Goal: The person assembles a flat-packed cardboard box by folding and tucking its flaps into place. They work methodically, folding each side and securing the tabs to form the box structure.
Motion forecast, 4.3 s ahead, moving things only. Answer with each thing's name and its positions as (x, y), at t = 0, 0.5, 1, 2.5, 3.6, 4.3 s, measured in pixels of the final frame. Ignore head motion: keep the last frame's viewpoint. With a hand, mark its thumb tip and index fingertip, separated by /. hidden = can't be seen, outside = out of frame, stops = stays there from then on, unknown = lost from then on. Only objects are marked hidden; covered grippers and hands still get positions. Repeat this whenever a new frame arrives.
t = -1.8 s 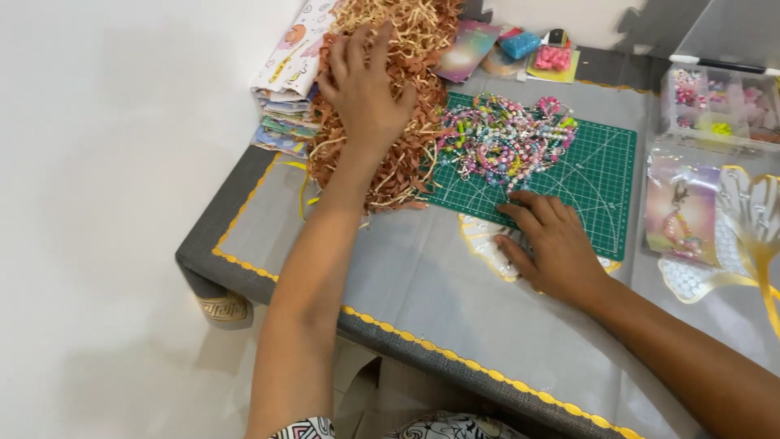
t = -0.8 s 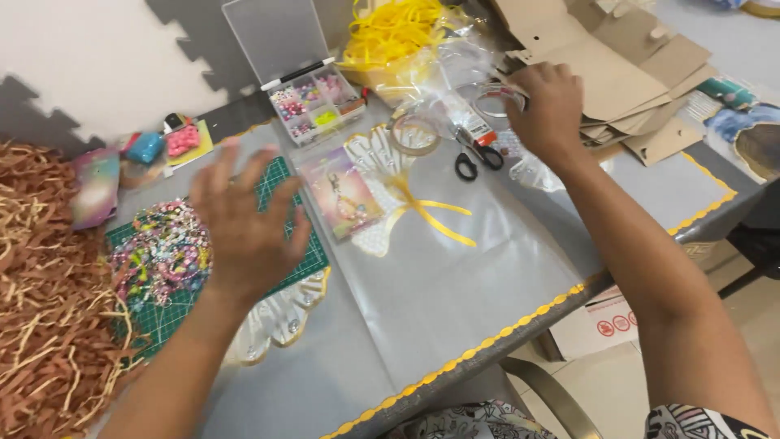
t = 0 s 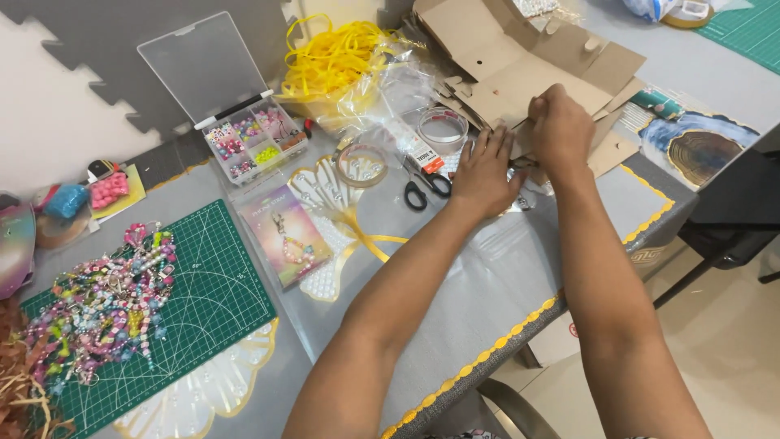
brown cardboard box blank: (526, 63) (531, 64) (541, 52) (405, 170) (320, 192) (206, 324)
left hand: (526, 174)/(511, 134) (527, 168)/(515, 130) (525, 170)/(514, 130) (383, 125)/(368, 68) outside/(28, 264) (103, 282)/(92, 251)
right hand: (543, 100)/(544, 106) (556, 128)/(572, 129) (592, 74)/(581, 69) (436, 213)/(419, 167) (242, 168)/(229, 127) (276, 241)/(228, 213)

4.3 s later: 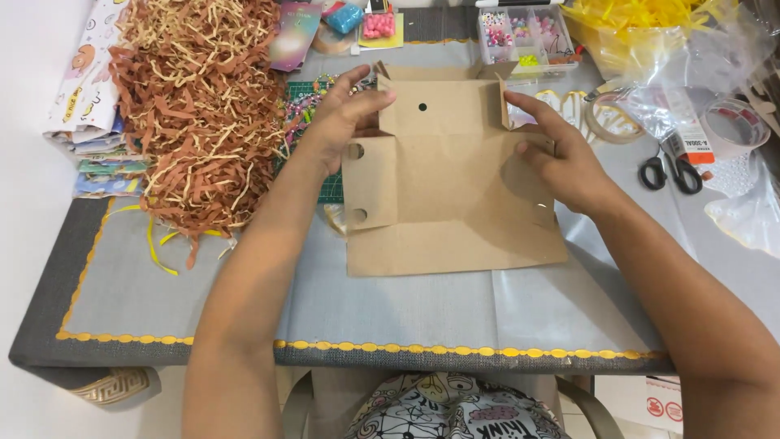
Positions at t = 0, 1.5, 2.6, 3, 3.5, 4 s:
brown cardboard box blank: (448, 177) (445, 181) (446, 178) (442, 170) (445, 162) (441, 152)
beaded keychain in a pastel packet: (517, 112) (511, 127) (589, 122) stops
left hand: (393, 96)/(372, 69) (401, 191)/(398, 156) (403, 208)/(412, 169) (419, 311)/(432, 215) (417, 259)/(424, 226) (386, 207)/(389, 172)
right hand: (528, 144)/(506, 95) (512, 135)/(538, 130) (501, 191)/(486, 158) (481, 266)/(469, 217) (489, 284)/(461, 211) (499, 214)/(507, 186)

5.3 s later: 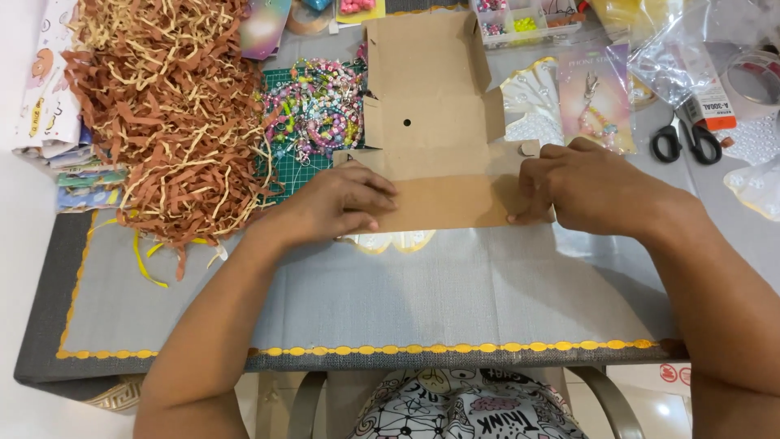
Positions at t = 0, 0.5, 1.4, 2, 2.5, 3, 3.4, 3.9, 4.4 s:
brown cardboard box blank: (434, 137) (432, 136) (431, 138) (437, 133) (438, 124) (453, 160) (433, 146) (426, 135) (450, 138)
left hand: (378, 229)/(395, 206) (345, 225)/(358, 194) (416, 225)/(406, 170) (387, 199)/(377, 141) (387, 204)/(396, 188) (424, 257)/(442, 258) (387, 227)/(398, 230) (347, 169)/(343, 154) (377, 242)/(391, 196)
right hand: (558, 202)/(523, 220) (563, 211)/(549, 216) (506, 239)/(514, 182) (533, 182)/(519, 169) (554, 214)/(530, 161) (479, 244)/(487, 245) (593, 167)/(602, 142) (544, 181)/(535, 145) (546, 137)/(548, 122)

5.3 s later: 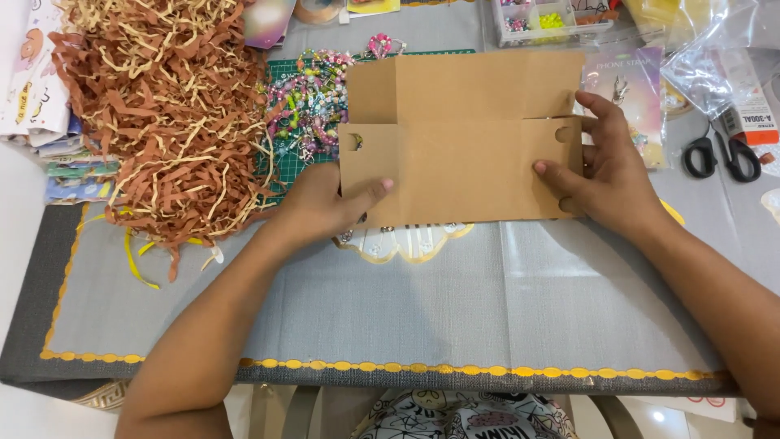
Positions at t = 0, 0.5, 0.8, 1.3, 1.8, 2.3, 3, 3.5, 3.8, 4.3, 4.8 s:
brown cardboard box blank: (461, 140) (445, 142) (410, 102) (435, 121) (451, 184) (455, 185) (470, 187) (464, 188) (459, 187) (467, 186) (458, 186)
left hand: (386, 182)/(381, 195) (369, 159)/(385, 135) (300, 107)/(319, 109) (336, 129)/(361, 129) (369, 185)/(399, 183) (369, 174)/(396, 175) (383, 197)/(392, 190) (386, 198)/(382, 194) (376, 198)/(375, 141) (427, 218)/(442, 173) (438, 234)/(421, 163)
right hand: (543, 167)/(576, 99) (505, 216)/(508, 148) (593, 136)/(598, 103) (558, 170)/(564, 164) (550, 175)/(545, 152) (579, 141)/(538, 151) (716, 81)/(560, 105) (538, 156)/(531, 149) (529, 177)/(565, 112) (512, 176)/(509, 147) (467, 252)/(463, 173)

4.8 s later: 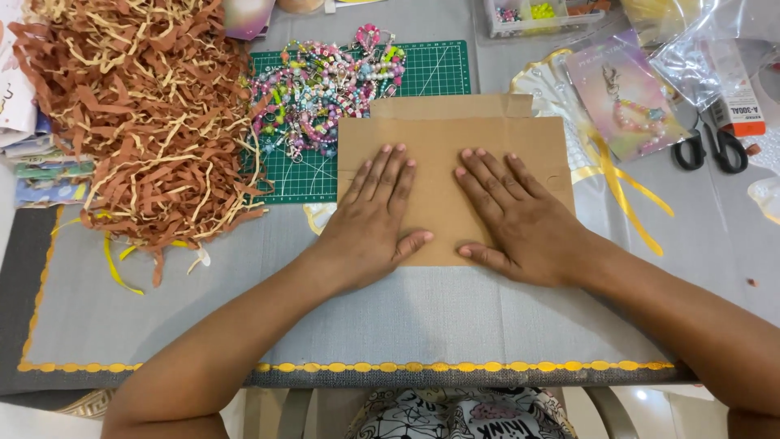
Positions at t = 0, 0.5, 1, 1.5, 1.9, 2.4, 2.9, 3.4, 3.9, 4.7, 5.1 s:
brown cardboard box blank: (451, 183) (450, 184) (486, 195) (487, 215) (489, 218) (494, 219) (494, 221) (486, 274) (488, 225) (479, 245) (482, 262)
left hand: (431, 233)/(413, 160) (416, 252)/(362, 163) (347, 162)/(356, 131) (346, 155)/(357, 143) (438, 260)/(444, 182) (437, 256)/(408, 147) (396, 279)/(415, 235) (393, 273)/(407, 242) (403, 164)/(368, 98) (383, 156)/(373, 160) (377, 167)/(397, 169)
right hand: (461, 250)/(456, 170) (482, 265)/(489, 155) (540, 291)/(528, 166) (552, 308)/(524, 185) (486, 249)/(506, 130) (513, 204)/(532, 129) (596, 271)/(633, 287) (577, 151)/(588, 143) (542, 130)/(555, 106) (540, 154)/(541, 143) (541, 149)/(530, 163)

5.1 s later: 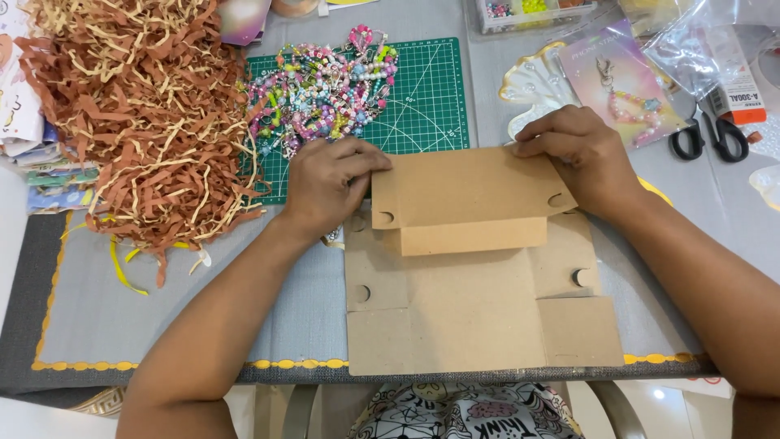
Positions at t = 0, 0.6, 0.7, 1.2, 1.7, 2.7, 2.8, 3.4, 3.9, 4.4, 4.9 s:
brown cardboard box blank: (475, 254) (473, 258) (473, 258) (468, 261) (472, 261) (468, 259) (471, 259) (469, 258) (460, 256) (472, 268) (474, 270)
left hand: (370, 163)/(390, 165) (371, 200)/(414, 164) (361, 200)/(408, 176) (457, 261)/(439, 167) (453, 288)/(423, 166) (423, 269)/(404, 169) (428, 283)/(419, 183) (360, 215)/(405, 186) (375, 220)/(412, 193) (398, 153)/(389, 158) (404, 122)/(399, 99)
right hand: (533, 141)/(522, 155) (532, 168)/(510, 156) (490, 182)/(488, 158) (458, 238)/(462, 157) (470, 263)/(497, 154) (530, 283)/(521, 162) (532, 288)/(498, 169) (561, 250)/(507, 174) (551, 201)/(499, 174) (537, 132)/(544, 131) (526, 134)/(539, 90)

